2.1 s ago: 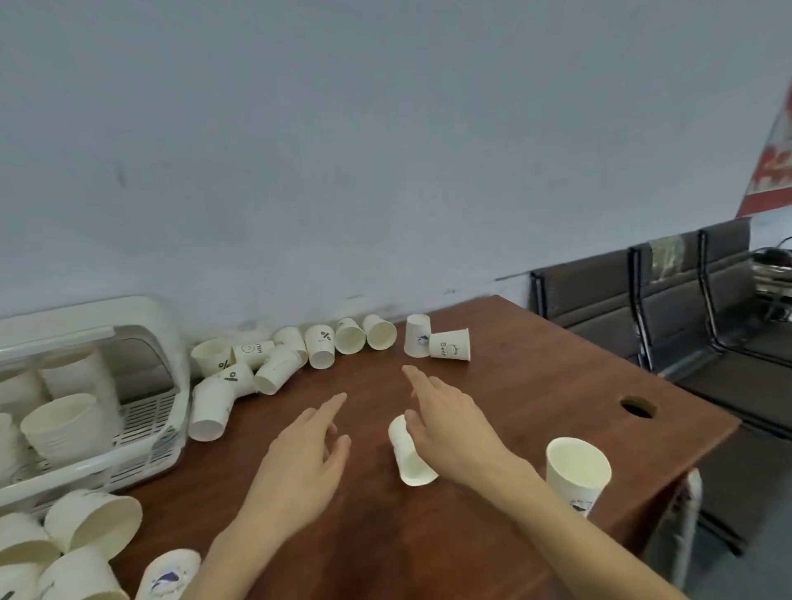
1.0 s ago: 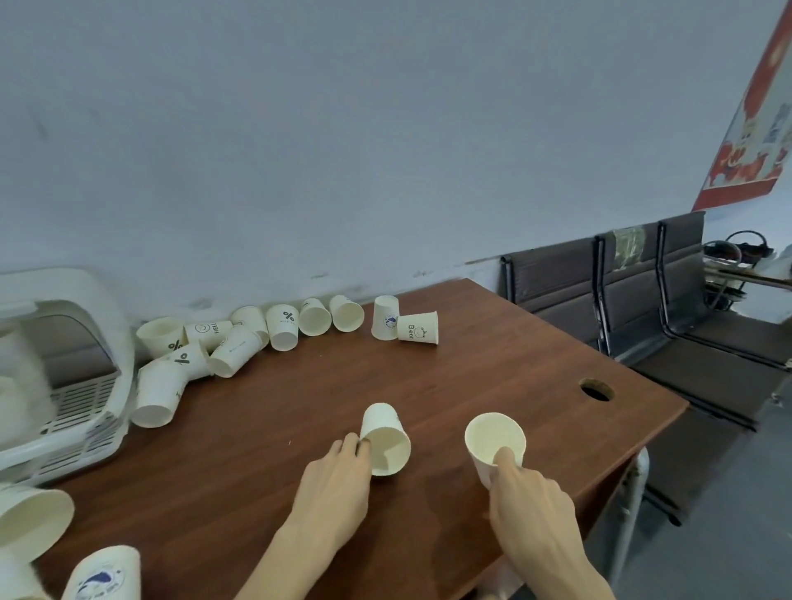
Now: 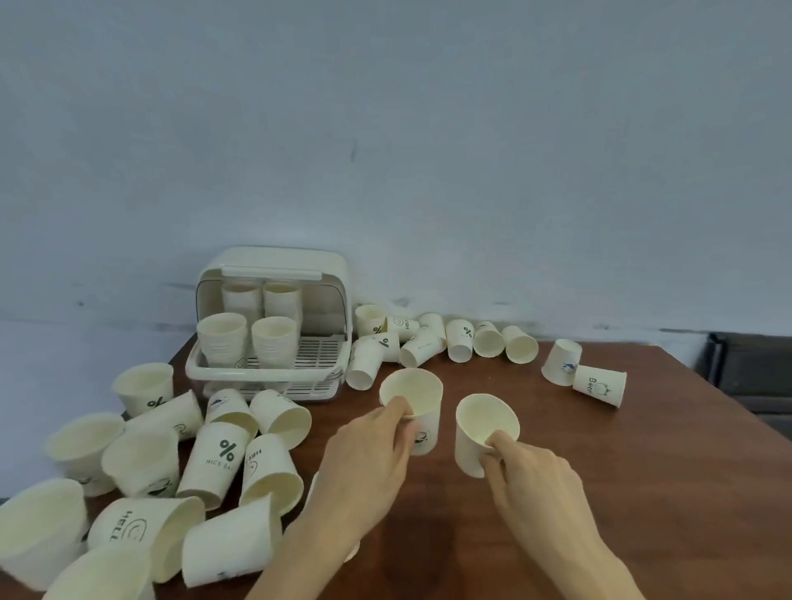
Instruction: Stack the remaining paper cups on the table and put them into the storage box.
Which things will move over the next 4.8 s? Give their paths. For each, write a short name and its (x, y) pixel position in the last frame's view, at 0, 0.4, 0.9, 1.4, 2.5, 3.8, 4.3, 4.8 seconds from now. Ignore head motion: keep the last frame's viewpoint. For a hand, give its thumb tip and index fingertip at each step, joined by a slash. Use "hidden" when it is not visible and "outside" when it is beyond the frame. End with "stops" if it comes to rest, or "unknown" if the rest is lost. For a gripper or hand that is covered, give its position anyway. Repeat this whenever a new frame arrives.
white paper cup with dark logo: (413, 407) (333, 384) (226, 325) (203, 296) (213, 321) hidden hidden hidden
white paper cup: (484, 432) (400, 404) (292, 330) (258, 306) (265, 323) hidden hidden hidden
left hand: (418, 419)/(415, 424) (338, 398)/(331, 404) (223, 340)/(222, 342) (189, 309)/(192, 314) (305, 338)/(301, 311) (515, 369)/(512, 347) (518, 370)/(517, 352) (494, 349)/(501, 339)
right hand: (483, 448)/(492, 460) (408, 417)/(421, 428) (307, 345)/(313, 355) (290, 324)/(281, 321) (352, 352)/(344, 323) (566, 387)/(560, 368) (596, 386)/(635, 374) (607, 372)/(611, 372)

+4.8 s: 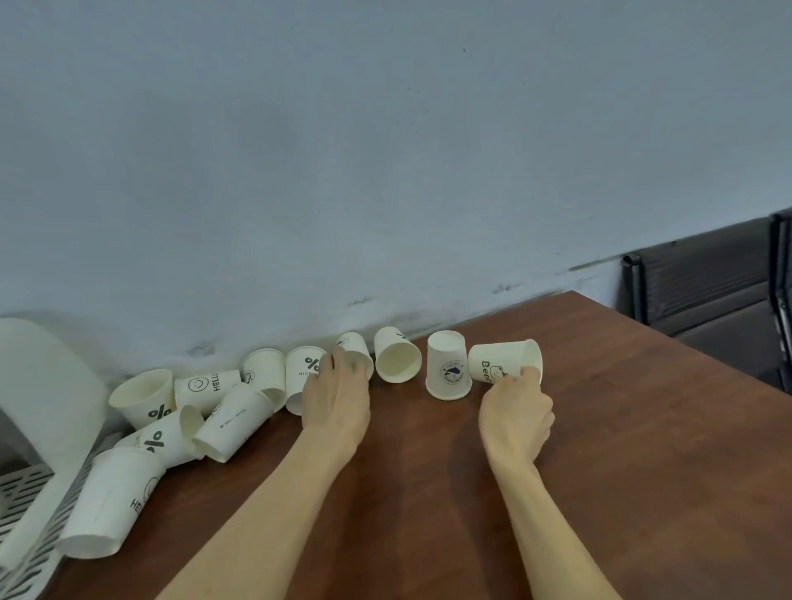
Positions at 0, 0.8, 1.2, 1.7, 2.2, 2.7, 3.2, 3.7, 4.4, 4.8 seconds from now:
white paper cup with small print: (355, 353) (356, 345) (314, 376) (139, 410) outside outside outside outside hidden hidden
paper cup with deer print: (505, 362) (470, 311) (410, 323) (259, 377) outside outside outside outside hidden hidden
stack of nested paper cups: outside outside outside outside outside outside outside outside (25, 443) outside
left hand: (345, 385)/(357, 362) (340, 370)/(336, 352) (292, 375)/(293, 383) (42, 417)/(66, 426) outside outside outside outside outside outside
right hand: (508, 375)/(515, 368) (484, 324)/(477, 318) (426, 340)/(410, 331) (238, 402)/(227, 405) outside outside outside outside outside outside

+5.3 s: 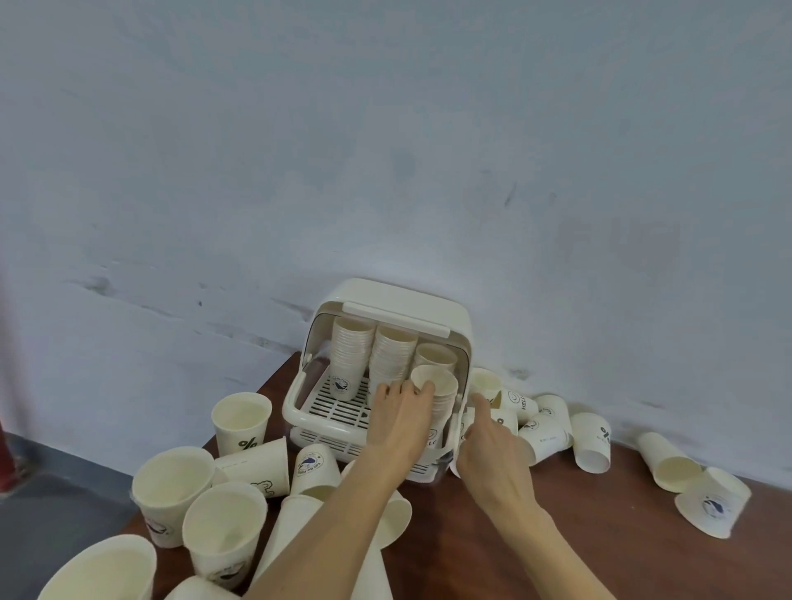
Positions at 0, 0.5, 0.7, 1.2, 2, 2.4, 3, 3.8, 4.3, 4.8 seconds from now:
white paper cup: (101, 572) (101, 572) (101, 572) (101, 572) (101, 572) (98, 599) (110, 594) (267, 410) (318, 360) (328, 382)
white paper cup: hidden hidden outside outside outside outside outside (319, 461) (364, 381) (366, 398)
left hand: (417, 412)/(424, 391) (421, 440)/(421, 389) (416, 475)/(416, 421) (379, 570)/(396, 488) outside outside/(88, 589) outside (243, 450)/(241, 459) (307, 369)/(312, 378) (309, 396)/(314, 402)
right hand: (470, 435)/(470, 391) (463, 473)/(464, 419) (457, 500)/(460, 441) (482, 574)/(491, 499) outside outside outside (327, 487)/(333, 503) (373, 402)/(375, 409) (376, 416)/(377, 416)

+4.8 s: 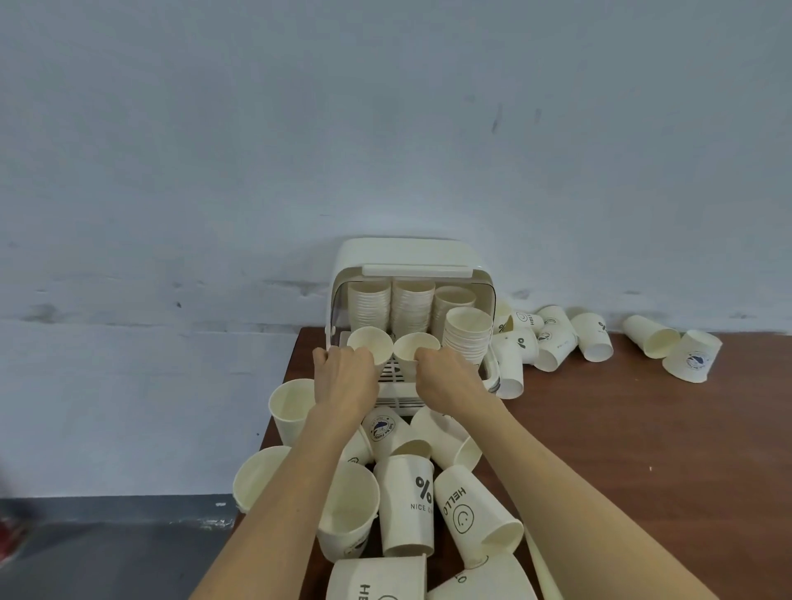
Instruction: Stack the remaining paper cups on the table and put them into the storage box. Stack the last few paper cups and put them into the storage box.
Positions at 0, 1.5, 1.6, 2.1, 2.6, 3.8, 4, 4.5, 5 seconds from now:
white paper cup: (370, 348) (362, 367) stops
white paper cup: (415, 353) (421, 371) stops
paper cup with HELLO smiley: (376, 580) (376, 580) (376, 580) outside (422, 588) (363, 325) (365, 335) (365, 344) (363, 355)
paper cup with HELLO smiley: (485, 581) (485, 581) (485, 581) outside (489, 596) (422, 327) (418, 354) (416, 359) (420, 361)
left hand: (357, 366)/(360, 370) (430, 564)/(452, 566) (428, 574)/(449, 586) outside (401, 568)/(404, 581) (350, 322)/(348, 323) (354, 328)/(352, 327) (349, 341)/(355, 334) (338, 364)/(345, 348)
right hand: (428, 366)/(425, 366) (505, 529)/(504, 506) (518, 548)/(524, 542) (518, 597)/outside (528, 569)/(550, 597) (440, 335)/(434, 336) (440, 360)/(429, 359) (438, 374)/(431, 372) (449, 384)/(437, 350)

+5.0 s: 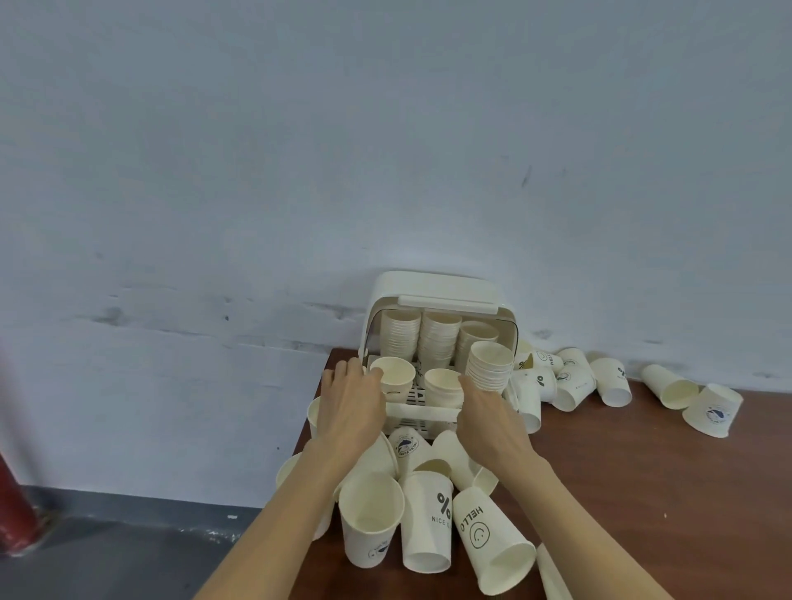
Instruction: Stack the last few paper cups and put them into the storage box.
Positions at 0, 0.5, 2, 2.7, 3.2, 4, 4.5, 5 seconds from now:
paper cup with cloud drawing: (376, 458) (376, 458) (407, 408) (400, 368) (397, 331) (392, 344) stops
paper cup with percent sign: (427, 518) (427, 518) (456, 496) (478, 413) (471, 348) (458, 347) (450, 364) (445, 374)
left hand: (372, 381)/(378, 369) (363, 423)/(400, 415) (392, 386)/(403, 384) (384, 369)/(388, 369) (381, 338)/(390, 335) (377, 346)/(386, 344) stops
right hand: (472, 409)/(462, 378) (499, 459)/(478, 432) (470, 464)/(469, 468) (502, 421)/(496, 419) (492, 357)/(487, 355) (472, 353)/(468, 350) (463, 367)/(457, 368) (458, 379)/(452, 373)

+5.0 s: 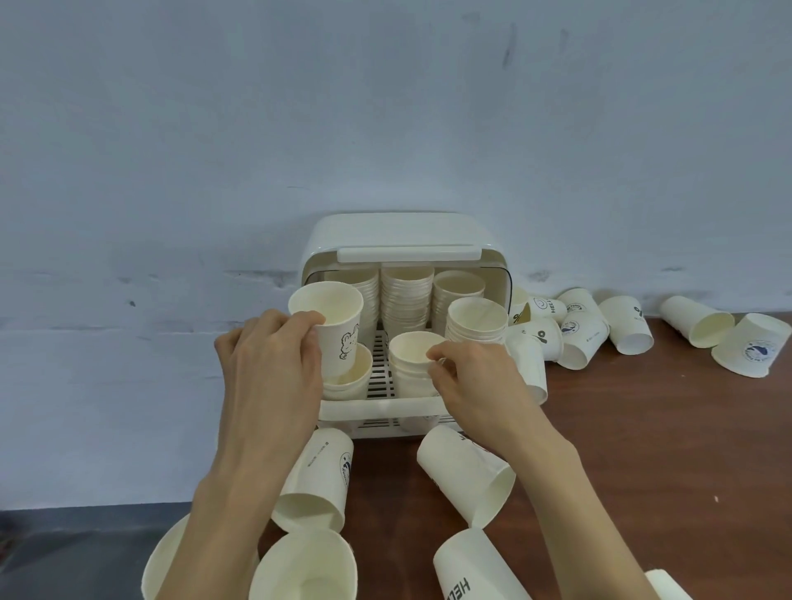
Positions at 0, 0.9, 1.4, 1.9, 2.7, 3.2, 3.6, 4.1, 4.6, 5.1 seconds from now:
paper cup with cloud drawing: (329, 325) (352, 361) stops
white paper cup with black lettering: (528, 366) (528, 366) (528, 366) (535, 369) (545, 372) (610, 386) (636, 390) (546, 364) (396, 328) (335, 314)
white paper cup with round logo: (580, 339) (580, 339) (580, 339) (580, 339) (582, 344) (619, 347) (658, 345) (615, 354) (463, 317) (421, 336)
left hand: (301, 336)/(317, 323) (345, 354)/(351, 335) (461, 374)/(459, 335) (593, 364)/(583, 342) (547, 350)/(547, 346) (600, 351)/(595, 345) (620, 346)/(608, 340) (530, 352)/(526, 350) (375, 317)/(376, 323) (321, 316)/(322, 322)
right hand: (434, 359)/(425, 349) (429, 364)/(420, 340) (556, 366)/(533, 338) (641, 363)/(620, 344) (593, 341)/(591, 351) (649, 338)/(633, 341) (695, 337)/(672, 338) (654, 342)/(623, 338) (497, 309)/(481, 314) (454, 341)/(438, 349)

